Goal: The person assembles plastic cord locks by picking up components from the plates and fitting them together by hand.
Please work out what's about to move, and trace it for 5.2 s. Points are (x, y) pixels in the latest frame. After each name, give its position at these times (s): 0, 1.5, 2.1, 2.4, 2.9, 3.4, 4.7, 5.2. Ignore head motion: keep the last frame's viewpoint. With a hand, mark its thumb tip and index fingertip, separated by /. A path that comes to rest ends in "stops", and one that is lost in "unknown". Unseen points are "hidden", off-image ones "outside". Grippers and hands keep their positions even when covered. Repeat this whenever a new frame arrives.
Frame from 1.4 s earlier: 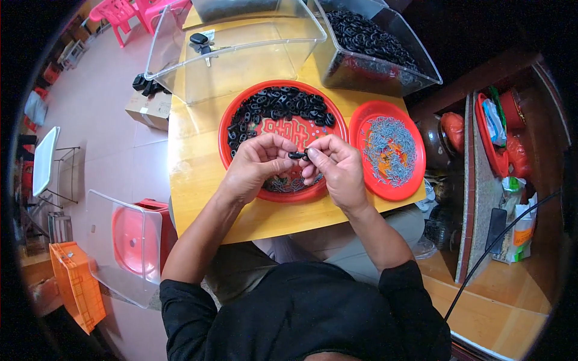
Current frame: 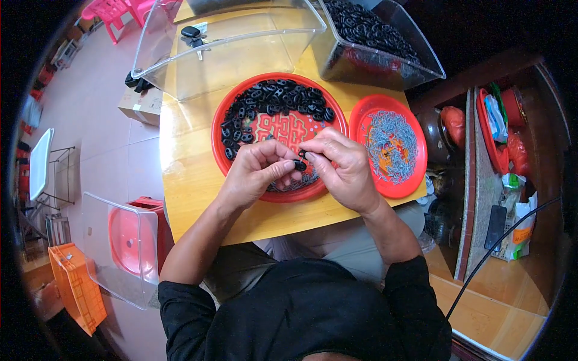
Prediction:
black oval cord lock housing: (299, 165) (292, 165) (298, 157) (383, 49) hidden hidden hidden hidden
left hand: (292, 161)/(294, 160) (288, 159)/(284, 163) (288, 155)/(289, 156) (264, 138)/(267, 134) (235, 119)/(239, 119) (258, 131)/(259, 132) (265, 136)/(264, 139) (251, 125)/(253, 128)
right hand: (314, 154)/(308, 147) (296, 171)/(294, 151) (303, 161)/(302, 140) (379, 58)/(381, 41) (326, 139)/(325, 136) (313, 155)/(316, 150) (303, 145)/(307, 139) (296, 128)/(296, 121)

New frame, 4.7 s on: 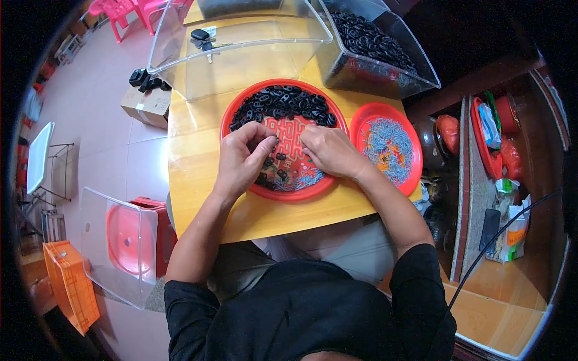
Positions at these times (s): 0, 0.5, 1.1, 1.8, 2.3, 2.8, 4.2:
small black cord lock plunger: hidden hidden hidden hidden (276, 141) (284, 144) (289, 149)
tiny metal spring: hidden hidden hidden hidden hidden (273, 136) (286, 147)
left hand: (272, 137)/(271, 141) (260, 126)/(261, 130) (257, 124)/(258, 127) (273, 136)/(274, 147) (264, 131)/(261, 137) (269, 134)/(269, 141) (283, 144)/(284, 151)
right hand: (306, 148)/(309, 142) (300, 132)/(300, 125) (289, 120)/(292, 118) (281, 135)/(281, 130) (285, 137)/(279, 131) (292, 141)/(291, 139) (293, 147)/(296, 157)

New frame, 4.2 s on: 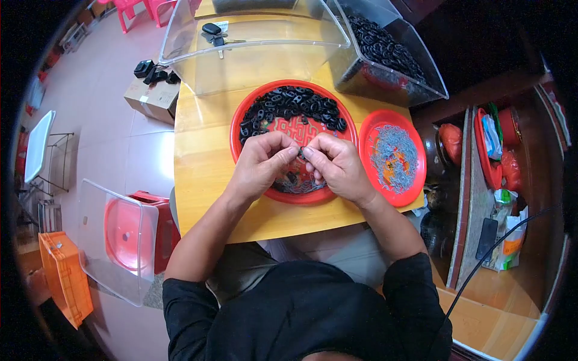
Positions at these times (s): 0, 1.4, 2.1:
left hand: (297, 147)/(296, 154) (297, 145)/(296, 156) (289, 137)/(293, 139)

